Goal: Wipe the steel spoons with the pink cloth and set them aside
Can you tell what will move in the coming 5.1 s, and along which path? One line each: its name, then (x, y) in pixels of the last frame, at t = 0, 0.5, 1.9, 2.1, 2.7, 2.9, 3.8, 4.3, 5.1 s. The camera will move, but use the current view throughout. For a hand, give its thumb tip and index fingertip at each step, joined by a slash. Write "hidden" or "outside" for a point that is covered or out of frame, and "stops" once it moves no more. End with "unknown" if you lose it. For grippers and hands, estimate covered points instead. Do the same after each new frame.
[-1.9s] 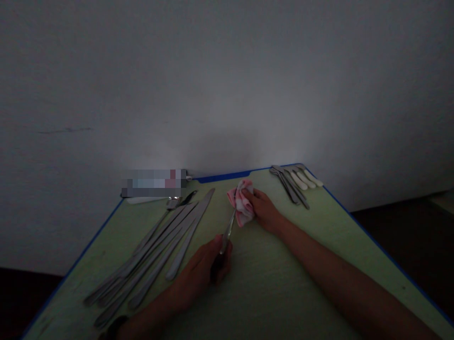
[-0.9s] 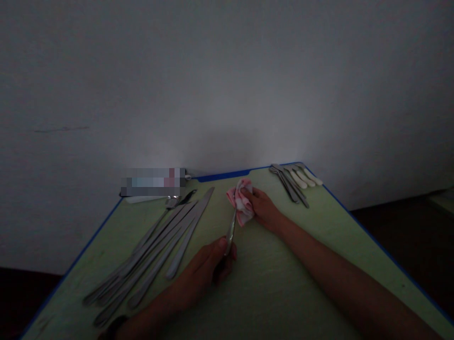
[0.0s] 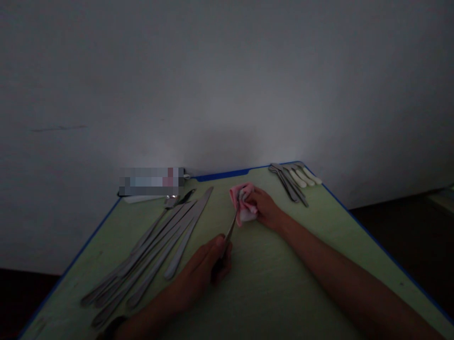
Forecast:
left hand: (224, 240)/(226, 269) (234, 247)/(226, 268) (234, 248)/(228, 273) (235, 248)/(229, 273) (235, 253)/(230, 276) (236, 252)/(228, 276) (233, 251)/(228, 278) stops

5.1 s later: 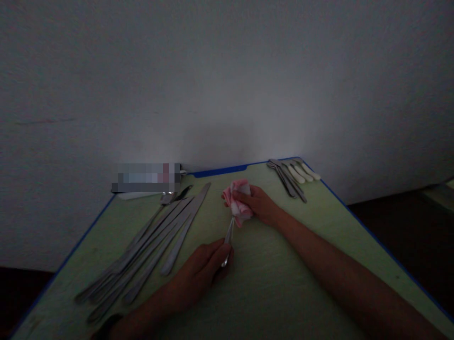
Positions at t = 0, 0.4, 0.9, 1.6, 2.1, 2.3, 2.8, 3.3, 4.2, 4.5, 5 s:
steel spoon: (231, 225) (231, 223) (231, 225) (230, 225) (228, 222) (231, 220) (228, 219) (233, 215) (235, 213) (234, 205) (232, 232)
pink and white cloth: (238, 201) (238, 200) (234, 202) (231, 207) (229, 208) (237, 201) (233, 204) (238, 201) (240, 200) (236, 201) (236, 236)
left hand: (231, 246)/(224, 271) (230, 246)/(224, 272) (233, 253)/(229, 273) (232, 249)/(228, 269) (231, 247)/(226, 269) (232, 253)/(224, 275) (229, 239)/(224, 264) (229, 242)/(233, 262) (231, 242)/(232, 263) (228, 233)/(230, 249) (208, 218)/(215, 215)
right hand: (234, 196)/(230, 197) (239, 184)/(228, 196) (227, 199)/(229, 191) (237, 191)/(224, 204) (235, 193)/(224, 205) (239, 185)/(230, 193) (231, 191)/(225, 203) (240, 184)/(230, 197) (240, 183)/(233, 195) (235, 187)/(228, 203) (220, 240)/(226, 246)

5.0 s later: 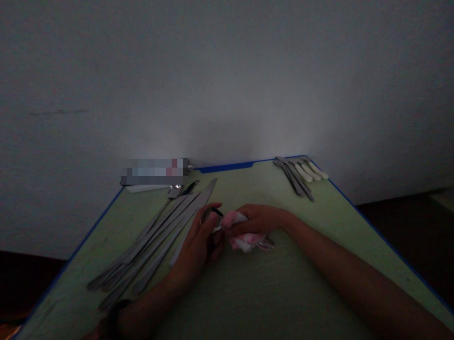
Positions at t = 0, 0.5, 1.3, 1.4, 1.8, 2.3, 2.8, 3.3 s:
steel spoon: (240, 228) (226, 221) (235, 226) (235, 226) (236, 226) (227, 225) (221, 220) (211, 215)
pink and white cloth: (244, 232) (252, 224) stops
left hand: (217, 213)/(222, 210) (196, 206)/(203, 208) (209, 215)/(229, 217) (209, 214)/(229, 217) (212, 218)/(229, 222) (202, 216)/(213, 221) (218, 218)/(219, 213) (209, 211)/(209, 216)
right hand: (229, 235)/(234, 241) (239, 228)/(249, 231) (234, 230)/(240, 235) (234, 230)/(239, 235) stops

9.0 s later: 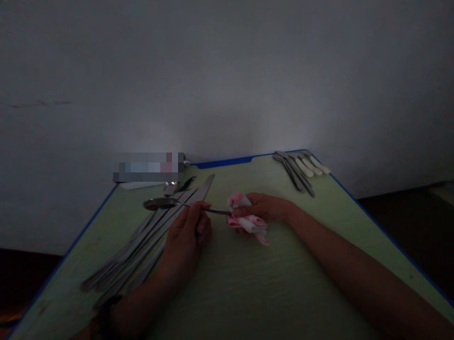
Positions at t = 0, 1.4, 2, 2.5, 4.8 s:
steel spoon: (196, 208) (197, 208) (191, 209) (201, 211) (205, 211)
left hand: (200, 204)/(210, 208) (202, 203)/(209, 208) (202, 207)/(209, 211) (197, 204)/(208, 203) (178, 202)/(198, 190)

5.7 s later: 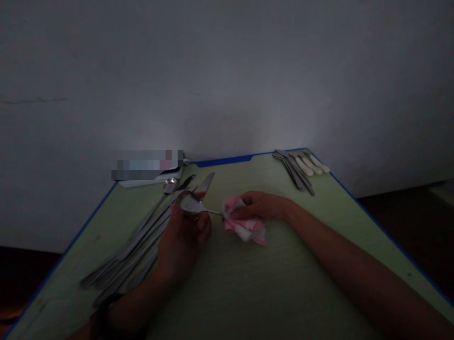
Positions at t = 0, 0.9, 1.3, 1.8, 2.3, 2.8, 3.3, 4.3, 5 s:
steel spoon: (213, 212) (209, 208) (211, 208) (215, 208) (222, 212) (211, 206) (209, 206) stops
left hand: (180, 200)/(203, 196) (176, 197)/(197, 192) (173, 196)/(198, 191) (183, 195)/(205, 187) (193, 200)/(215, 200) (174, 194)/(193, 191) (202, 199)/(213, 201) (205, 201)/(207, 205) (165, 195)/(208, 201)
right hand: (233, 219)/(232, 221) (232, 216)/(230, 217) (233, 215)/(228, 214) (233, 216)/(229, 216) (233, 218)/(229, 219) (232, 217)/(231, 217) (230, 214)/(229, 217) (231, 210)/(228, 213) (233, 218)/(228, 216)

